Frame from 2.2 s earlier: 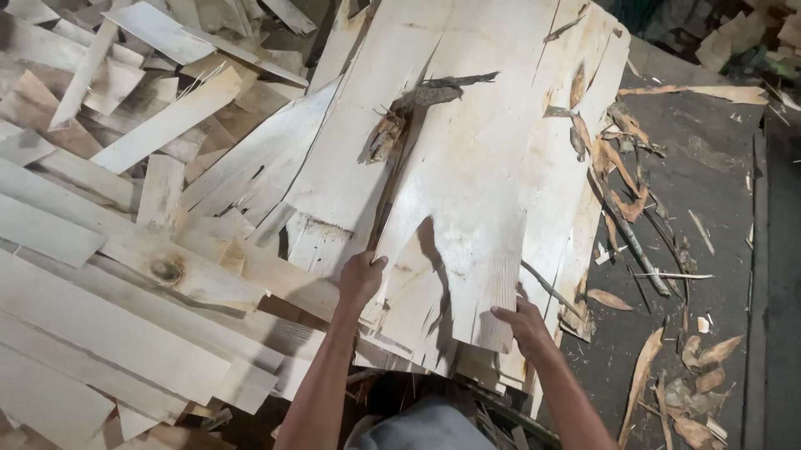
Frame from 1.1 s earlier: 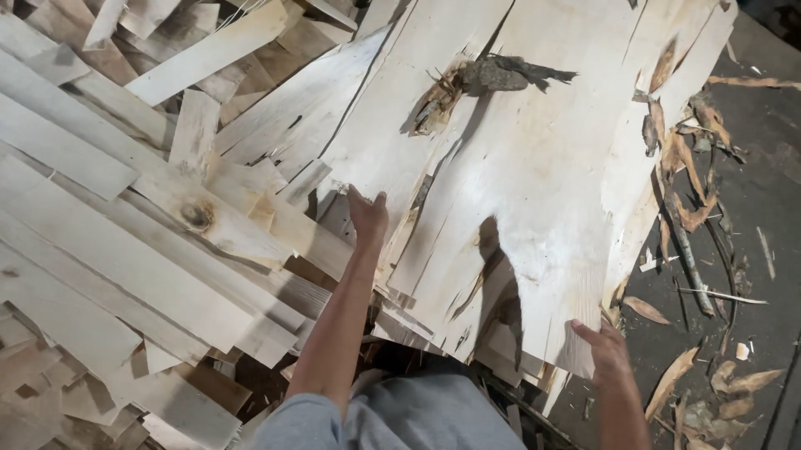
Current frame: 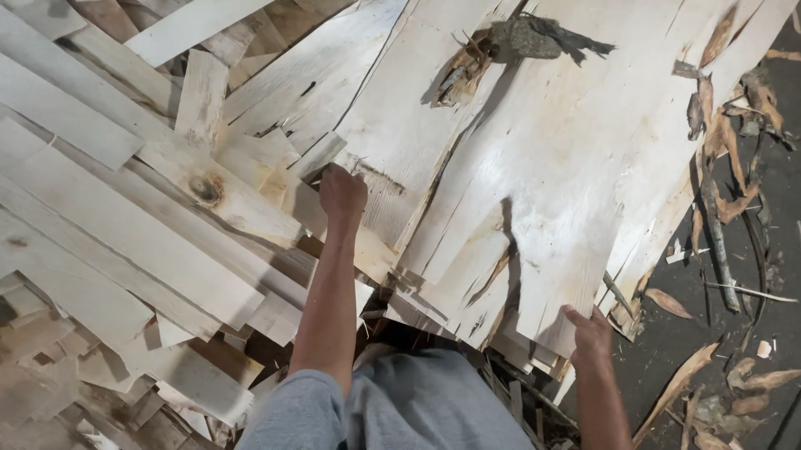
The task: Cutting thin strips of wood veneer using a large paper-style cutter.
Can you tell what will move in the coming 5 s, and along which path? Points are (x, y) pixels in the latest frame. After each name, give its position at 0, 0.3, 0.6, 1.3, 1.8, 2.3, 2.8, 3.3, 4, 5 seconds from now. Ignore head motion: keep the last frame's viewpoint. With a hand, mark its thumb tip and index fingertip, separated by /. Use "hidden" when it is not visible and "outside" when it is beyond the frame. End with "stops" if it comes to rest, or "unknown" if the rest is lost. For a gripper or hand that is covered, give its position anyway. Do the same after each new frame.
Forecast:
large split veneer sheet with knot hole: (519, 119) (524, 107) (546, 103) (538, 129) stops
dark gray bark piece: (519, 41) (519, 41) (519, 41) (519, 41) (519, 41) (565, 71) (610, 165) (564, 194) (564, 179) (623, 177)
left hand: (361, 175)/(331, 166) (363, 164)/(348, 172) (381, 142)/(379, 146) (409, 210)/(364, 179) (468, 212)/(424, 184) (447, 220)/(420, 186) (431, 218)/(430, 181) (461, 211)/(435, 181) (462, 214)/(432, 185) (469, 209)/(441, 179)
right hand: (567, 310)/(574, 301) (604, 293)/(614, 284) (622, 286)/(626, 273) (632, 330)/(659, 318) (521, 120)/(533, 83) (496, 99)/(497, 95) (527, 199)/(530, 208) (499, 228)/(496, 231) (573, 173)/(567, 174) (527, 204)/(549, 183)

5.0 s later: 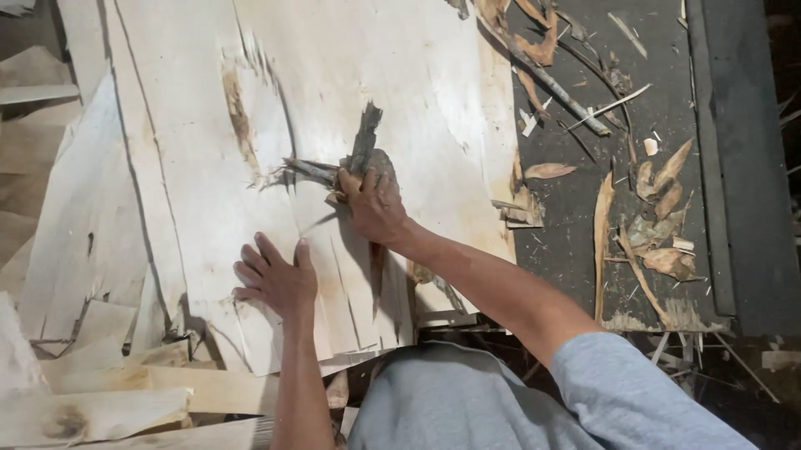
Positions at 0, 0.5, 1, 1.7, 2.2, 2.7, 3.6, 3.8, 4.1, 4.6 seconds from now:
dark gray bark piece: (364, 165) (447, 119) hidden hidden hidden hidden hidden hidden hidden hidden
long bark strip: (544, 77) (544, 77) (544, 77) (491, 28) (539, 33) hidden hidden hidden hidden hidden
left hand: (305, 241)/(258, 234) (437, 160)/(413, 143) (442, 141)/(406, 128) (438, 139)/(404, 121) (444, 109)/(407, 90) (435, 99)/(406, 82) (434, 110)/(404, 87) stops
right hand: (346, 198)/(344, 170) (458, 119)/(455, 123) outside (499, 51)/(501, 26) (565, 60)/(556, 58) outside unknown

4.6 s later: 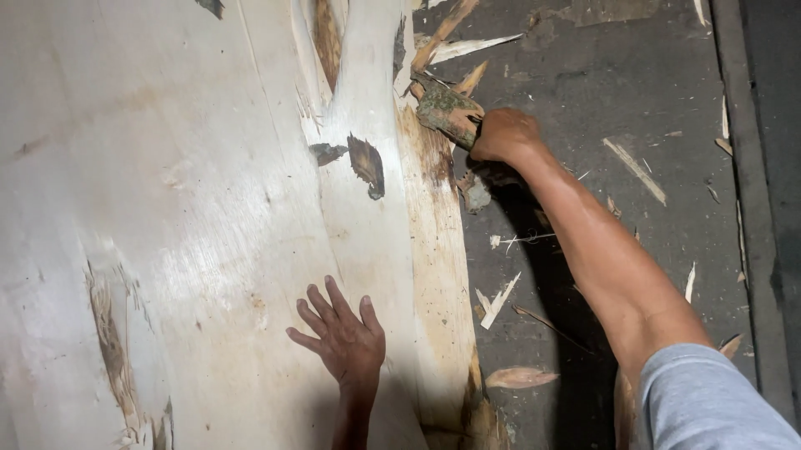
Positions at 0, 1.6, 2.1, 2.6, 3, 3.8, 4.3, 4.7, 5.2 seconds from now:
mossy orange bark chunk: (451, 112) outside outside stops
bunch of bark scraps and twigs: (684, 417) (684, 417) (684, 417) (684, 417) (684, 417) (684, 417) (667, 356) (697, 342) hidden
left hand: (365, 300)/(324, 282) (369, 296)/(334, 277) (375, 291)/(340, 272) (381, 289)/(345, 269) (380, 288)/(349, 269) (383, 287)/(351, 269) stops
right hand: (476, 159)/(493, 141) outside (575, 186)/(587, 182) (692, 174)/(740, 141) (696, 280)/(724, 274) (653, 439)/outside (614, 377)/(661, 356) (684, 375)/(707, 359) outside

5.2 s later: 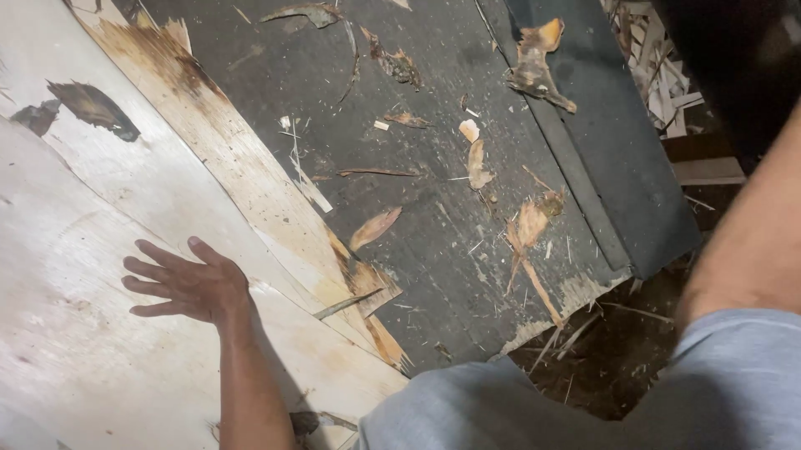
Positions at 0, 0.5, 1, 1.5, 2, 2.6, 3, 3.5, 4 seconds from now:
large split veneer sheet with knot hole: (88, 337) (88, 337) (88, 337) (88, 337) (88, 337) (88, 337) outside outside outside
mossy orange bark chunk: (536, 60) (541, 80) (526, 226) (604, 200) hidden hidden hidden hidden hidden
left hand: (190, 242)/(139, 247) (192, 247)/(141, 251) (248, 259)/(192, 246) (284, 282)/(222, 265) (287, 278)/(223, 255) (286, 295)/(276, 272) outside outside outside
right hand: (779, 5)/outside (530, 110)/(555, 76) (503, 258)/(527, 224) (565, 199)/(577, 191) (210, 126)/(203, 74) (144, 305)/(100, 235) (243, 423)/(231, 374) outside/(205, 448) outside

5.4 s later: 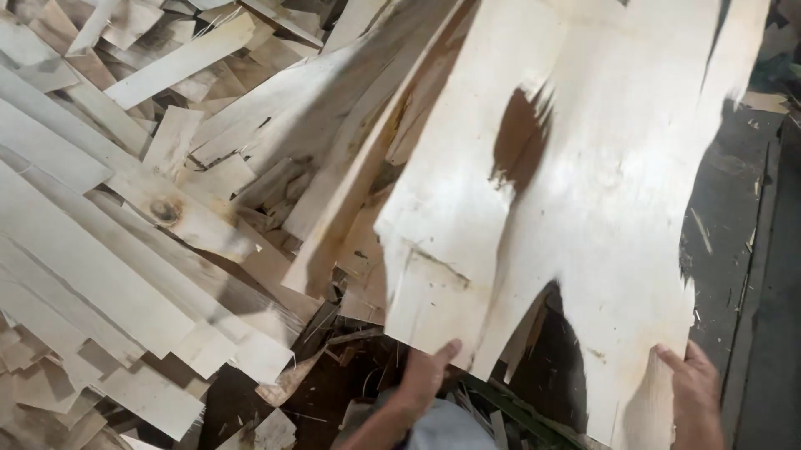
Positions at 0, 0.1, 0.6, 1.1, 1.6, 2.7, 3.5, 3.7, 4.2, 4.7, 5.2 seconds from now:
large split veneer sheet with knot hole: (582, 169) (601, 188) (596, 231) stops
narrow veneer strip with brown knot: (376, 162) (376, 162) (376, 162) (479, 167) (469, 155) (396, 177) (544, 321) (698, 376) outside outside outside
left hand: (458, 340)/(447, 328) (485, 393)/(490, 390) (377, 256)/(344, 233) (392, 252)/(374, 258) (377, 227)/(352, 203) (444, 320)/(425, 299) (488, 438)/(482, 418) outside/(581, 446) outside outside outside
right hand: (656, 347)/(662, 339) (647, 365)/(660, 356) (510, 325)/(528, 302) (485, 309)/(504, 285) (477, 304)/(503, 270) (486, 304)/(506, 283) outside/(595, 444) outside outside outside outside

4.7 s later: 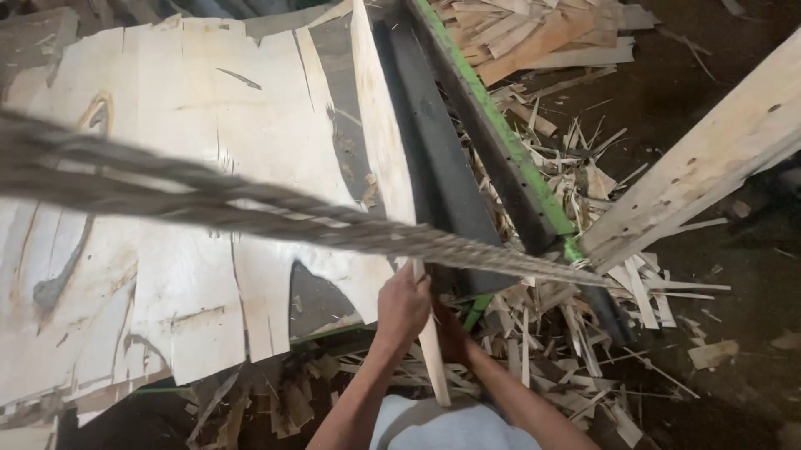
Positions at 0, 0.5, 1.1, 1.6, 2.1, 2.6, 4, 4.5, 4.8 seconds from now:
narrow veneer strip with brown knot: (394, 188) (452, 181) (463, 167) (458, 159) (450, 159) (451, 151) (428, 152) (439, 162) (437, 164)
green cutter blade arm: (494, 131) (494, 131) (532, 132) (544, 120) (530, 134) (520, 142) (527, 152) (511, 139) (513, 130)
left hand: (425, 275)/(422, 273) (449, 336)/(444, 330) (469, 306)/(452, 288) (469, 292)/(458, 276) (465, 283)/(452, 269) (464, 275)/(452, 262) (436, 273)/(422, 258) (453, 299)/(432, 277) (453, 300)/(413, 275)
right hand: (433, 313)/(436, 292) (510, 323)/(501, 321) (639, 281)/(611, 272) (633, 294)/(631, 255) (610, 296)/(615, 254) (575, 315)/(584, 278) (599, 317)/(610, 298) (579, 310)/(590, 291) (580, 306)/(593, 280)

